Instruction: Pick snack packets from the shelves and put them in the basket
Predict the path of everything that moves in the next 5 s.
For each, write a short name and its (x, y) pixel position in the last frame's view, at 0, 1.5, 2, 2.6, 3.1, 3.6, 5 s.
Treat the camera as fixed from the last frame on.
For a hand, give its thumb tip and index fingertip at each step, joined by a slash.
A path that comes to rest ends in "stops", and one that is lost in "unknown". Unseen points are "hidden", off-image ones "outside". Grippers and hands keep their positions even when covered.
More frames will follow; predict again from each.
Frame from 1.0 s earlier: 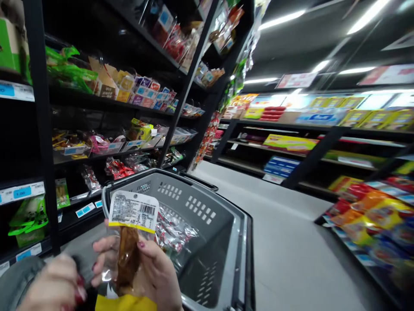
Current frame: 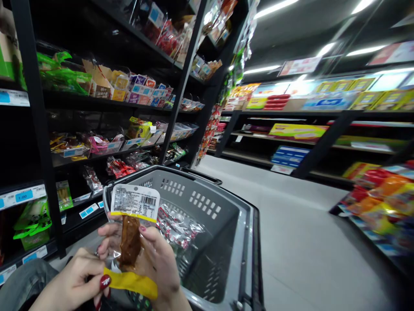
gray plastic shopping basket: (191, 235) (203, 212) (200, 215) stops
yellow-edged clear meat snack packet: (131, 242) (202, 215) (180, 214) (149, 216) (136, 221) (123, 236) (118, 235)
yellow-edged clear meat snack packet: hidden hidden hidden hidden (89, 134) (118, 217) (119, 237)
left hand: (109, 276)/(107, 300) (154, 207)/(150, 200) (92, 141)/(89, 134) (72, 139)/(68, 136) (78, 139)/(77, 142) (101, 243)/(106, 235) (117, 257)/(112, 261)
right hand: (139, 226)/(110, 217) (207, 203)/(188, 188) (185, 201)/(167, 191) (152, 205)/(136, 200) (137, 208)/(121, 203) (130, 208)/(110, 206) (122, 236)/(111, 222)

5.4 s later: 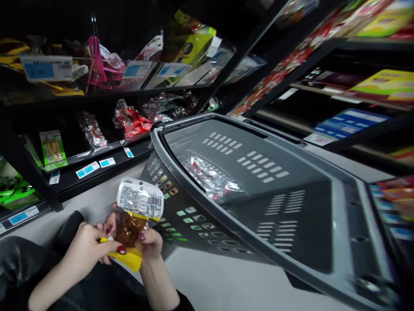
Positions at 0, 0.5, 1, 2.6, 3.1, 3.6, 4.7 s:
yellow-edged clear meat snack packet: (133, 225) (135, 226) (136, 229) (143, 240) (144, 241) (142, 239) (176, 258)
left hand: (119, 240)/(114, 256) (120, 243)/(113, 262) (121, 246)/(114, 262) (126, 260)/(114, 268) (127, 260)/(112, 269) (128, 260)/(114, 263) outside
right hand: (137, 235)/(115, 210) (138, 237)/(109, 213) (141, 243)/(111, 215) unknown

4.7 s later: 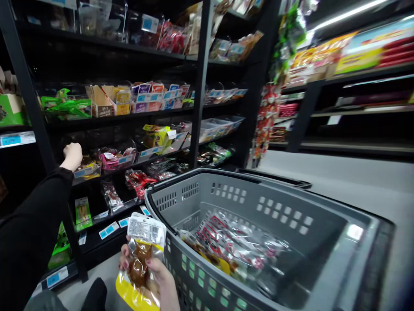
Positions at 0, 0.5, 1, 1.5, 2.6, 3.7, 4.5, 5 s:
yellow-edged clear meat snack packet: hidden (136, 273) (145, 266) hidden hidden hidden hidden hidden
yellow-edged clear meat snack packet: (140, 263) (134, 270) (143, 264) hidden hidden hidden hidden hidden
yellow-edged clear meat snack packet: hidden (120, 245) (115, 256) (129, 276) (131, 281) (129, 279) (130, 275) (128, 264)
left hand: (81, 154)/(77, 153) (110, 275)/(128, 261) (100, 271)/(103, 267) (115, 288)/(113, 305) (118, 295)/outside (117, 295)/outside (108, 275)/(107, 298) (94, 155)/(93, 152)
right hand: (145, 257)/(133, 242) (128, 248)/(121, 243) (146, 255)/(136, 246) (137, 279)/(124, 256) unknown

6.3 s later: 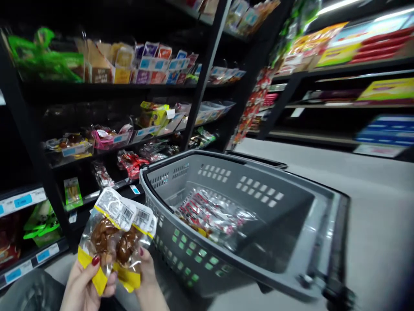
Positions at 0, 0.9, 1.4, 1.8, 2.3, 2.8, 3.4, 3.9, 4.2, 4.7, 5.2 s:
yellow-edged clear meat snack packet: (103, 236) (121, 248) (119, 251) (104, 261) (99, 253) (105, 257) stops
left hand: (103, 257)/(94, 251) (116, 257)/(123, 290) (112, 263)/(106, 244) (107, 252)/(105, 242) (103, 242)/(104, 236) (94, 241)/(99, 235) (94, 246)/(101, 234) stops

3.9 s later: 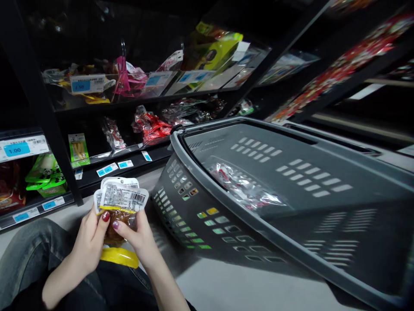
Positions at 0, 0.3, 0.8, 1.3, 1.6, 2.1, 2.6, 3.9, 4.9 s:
left hand: (107, 211)/(112, 196) (107, 211)/(113, 197) (107, 210)/(112, 197) (108, 211)/(112, 196) (107, 211)/(111, 197) (108, 211)/(112, 197) (108, 210)/(112, 197) (109, 210)/(111, 196) (114, 208)/(106, 187)
right hand: (113, 219)/(123, 190) (113, 219)/(123, 191) (115, 218)/(123, 189) (114, 217)/(124, 189) (114, 217)/(124, 188) (114, 217)/(124, 189) (114, 217)/(123, 190) (115, 216)/(122, 190) (127, 207)/(130, 199)

